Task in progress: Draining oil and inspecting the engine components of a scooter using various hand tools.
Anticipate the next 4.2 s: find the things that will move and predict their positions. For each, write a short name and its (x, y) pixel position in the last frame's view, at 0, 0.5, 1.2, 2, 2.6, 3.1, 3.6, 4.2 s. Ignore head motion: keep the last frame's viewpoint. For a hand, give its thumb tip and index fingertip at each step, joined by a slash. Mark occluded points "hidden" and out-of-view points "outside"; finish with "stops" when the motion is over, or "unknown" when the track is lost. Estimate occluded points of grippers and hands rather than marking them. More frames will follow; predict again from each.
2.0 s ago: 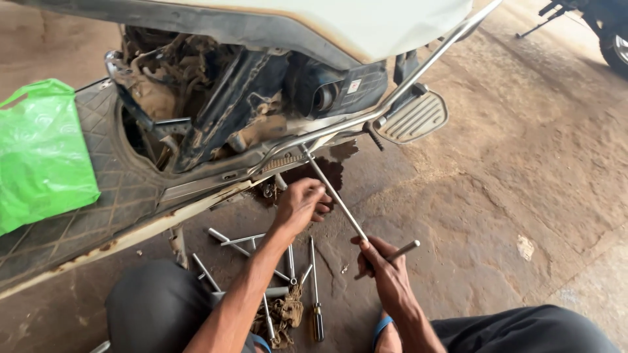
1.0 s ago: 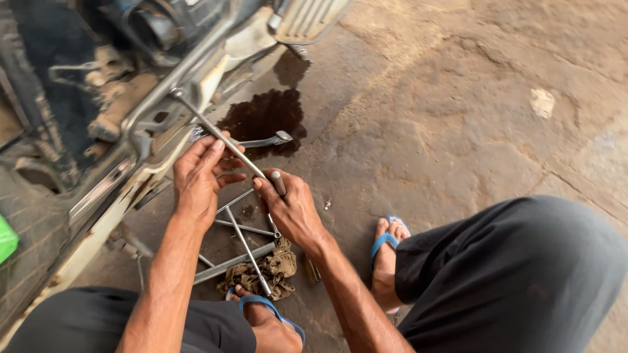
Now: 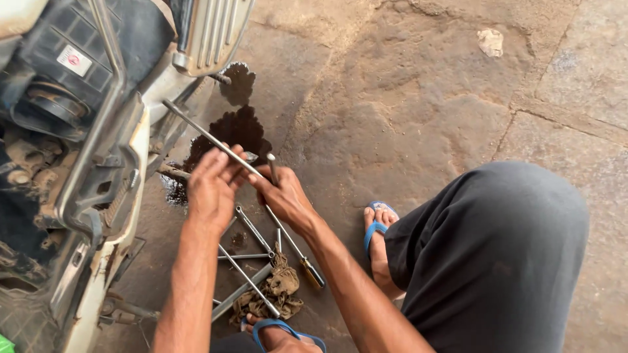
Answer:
long steel T-handle socket wrench: (222, 146) (219, 157) (241, 164) (212, 136) (240, 143) (238, 139) (239, 150) (215, 145)
left hand: (225, 156)/(229, 147) (211, 163)/(210, 146) (246, 177)/(235, 160) (248, 146)/(246, 139) (258, 158)/(259, 155) (263, 139)/(268, 137) (256, 147)/(257, 142) (238, 158)/(239, 151)
right hand: (252, 175)/(252, 185) (234, 174)/(233, 179) (273, 182)/(266, 185) (239, 164)/(238, 164) (285, 167)/(282, 170) (278, 181)/(276, 181) (272, 186)/(267, 187) (255, 175)/(251, 177)

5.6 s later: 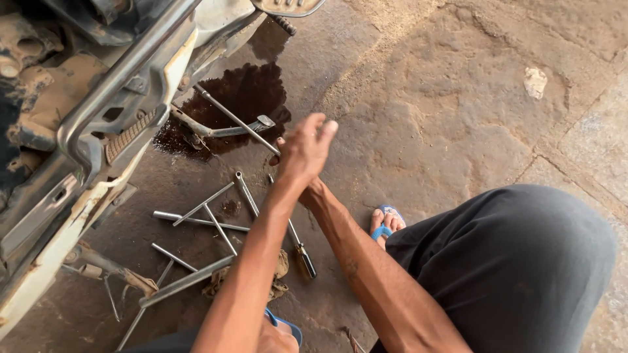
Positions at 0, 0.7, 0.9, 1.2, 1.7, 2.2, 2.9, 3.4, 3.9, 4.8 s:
long steel T-handle socket wrench: (245, 126) (251, 127) (255, 119) (243, 122) (240, 125) (256, 142) (255, 132) (263, 134) (258, 132) (222, 159)
left hand: (327, 125)/(321, 118) (341, 119)/(328, 119) (297, 120)/(283, 114) (249, 133)/(259, 132) (257, 138)/(252, 128) (343, 122)/(333, 143) (270, 169)/(267, 161) (270, 194)/(270, 190) (268, 202)/(272, 197) (262, 210)/(264, 216)
right hand: (301, 136)/(283, 138) (293, 138)/(284, 152) (284, 141)/(282, 158) (276, 149)/(279, 157) (274, 156)/(279, 162) (291, 155)/(285, 156) (284, 153)/(281, 165) (287, 154)/(287, 168) (287, 156)/(282, 169) (253, 182)/(252, 192)

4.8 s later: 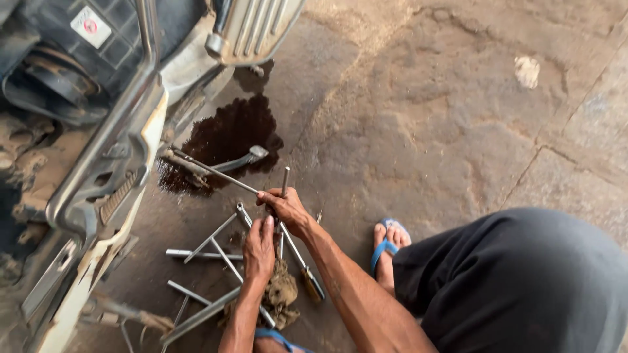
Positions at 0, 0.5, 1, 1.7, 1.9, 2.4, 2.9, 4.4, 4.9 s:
long steel T-handle socket wrench: (228, 177) (225, 186) (242, 174) (284, 138) (288, 139) (286, 133) (287, 140) (283, 142) (282, 143)
left hand: (269, 220)/(273, 225) (237, 202)/(245, 200) (249, 198)/(249, 189) (278, 206)/(279, 197) (289, 193)/(288, 187) (297, 184)/(296, 177) (236, 127)/(238, 123) (231, 115)/(233, 114) (233, 108)/(237, 110)
right hand: (258, 195)/(259, 205) (256, 203)/(252, 208) (266, 193)/(261, 199) (300, 151)/(298, 161) (308, 151)/(307, 163) (310, 148)/(307, 159) (315, 157)/(311, 169) (306, 157)/(302, 167) (306, 162)/(301, 171)

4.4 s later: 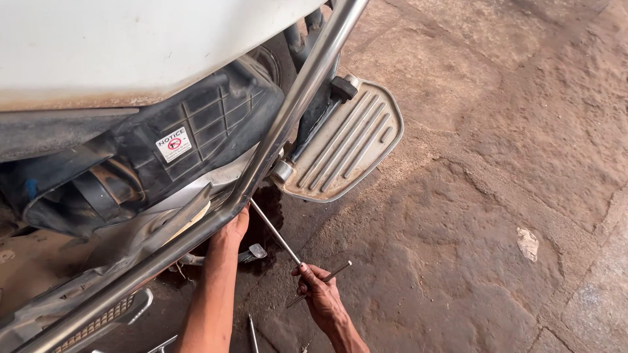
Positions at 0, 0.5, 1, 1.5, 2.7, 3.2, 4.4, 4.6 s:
long steel T-handle socket wrench: (281, 240) (279, 240) (280, 235) (291, 237) (306, 245) (257, 301) (227, 352) (228, 344)
left hand: (230, 189)/(232, 188) (235, 185)/(238, 187) (232, 184)/(237, 188) (383, 232)/(368, 250) (260, 336)/(258, 339) outside (208, 338)/(212, 338) (211, 338)/(215, 341)
right hand: (302, 265)/(294, 274) (299, 270)/(291, 278) (301, 261)/(297, 268) (341, 245)/(328, 246) (332, 261)/(320, 273) (294, 321)/(280, 333) outside outside

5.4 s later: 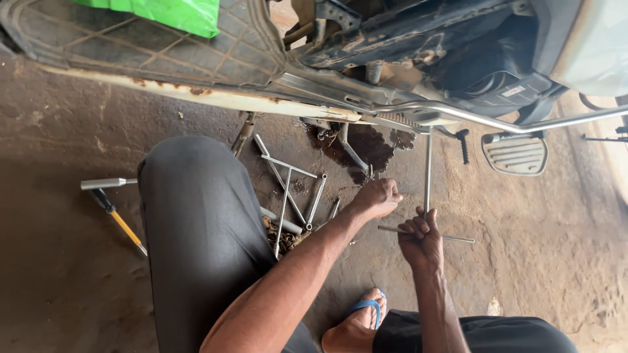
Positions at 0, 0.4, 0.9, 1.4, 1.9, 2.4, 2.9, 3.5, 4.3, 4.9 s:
long steel T-handle socket wrench: (428, 178) (431, 166) (433, 161) (436, 166) (431, 176) (440, 166) (422, 182) (423, 190) (378, 207) (375, 205)
left hand: (402, 197)/(393, 197) (400, 192)/(389, 189) (393, 191)/(384, 187) (386, 198)/(375, 193) (365, 204)/(355, 199) (358, 209)/(349, 205) (363, 210)/(356, 210) (372, 182)/(371, 182) (350, 125)/(348, 124) (339, 136)/(335, 130)
right hand: (436, 210)/(421, 211) (437, 190)/(423, 190) (436, 186)/(424, 186) (432, 195)/(421, 195) (430, 204)/(418, 204) (439, 197)/(428, 196) (419, 217)/(407, 214) (419, 228)/(407, 226) (385, 237)/(372, 240) (384, 236)/(371, 237)

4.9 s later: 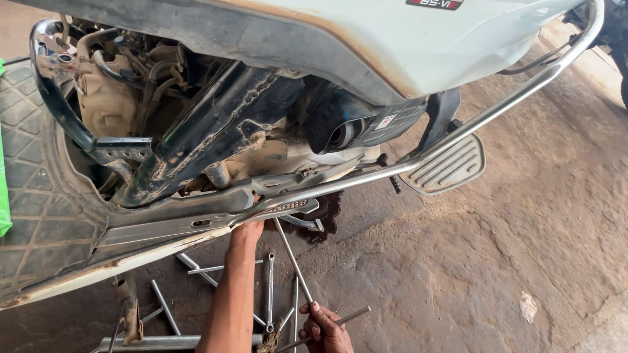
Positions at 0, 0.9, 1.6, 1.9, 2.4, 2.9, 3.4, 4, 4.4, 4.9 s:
long steel T-handle socket wrench: (297, 271) (297, 271) (294, 273) (295, 274) (294, 273) (277, 261) (276, 262) (277, 259) (277, 262) (284, 261)
left hand: (253, 196)/(248, 191) (234, 193)/(238, 193) (231, 195)/(236, 190) (228, 192)/(236, 186) (211, 199)/(228, 187) (219, 199)/(227, 188) (231, 198)/(231, 186) (235, 203)/(239, 192) (237, 194)/(240, 189) (274, 246)/(273, 247)
right hand: (317, 303)/(305, 310) (315, 303)/(302, 310) (312, 305)/(300, 313) (312, 305)/(300, 313) (313, 304)/(301, 312) (296, 293)/(286, 302) (291, 287)/(281, 297) (289, 288)/(283, 297) (287, 289)/(278, 299) (299, 287)/(286, 302)

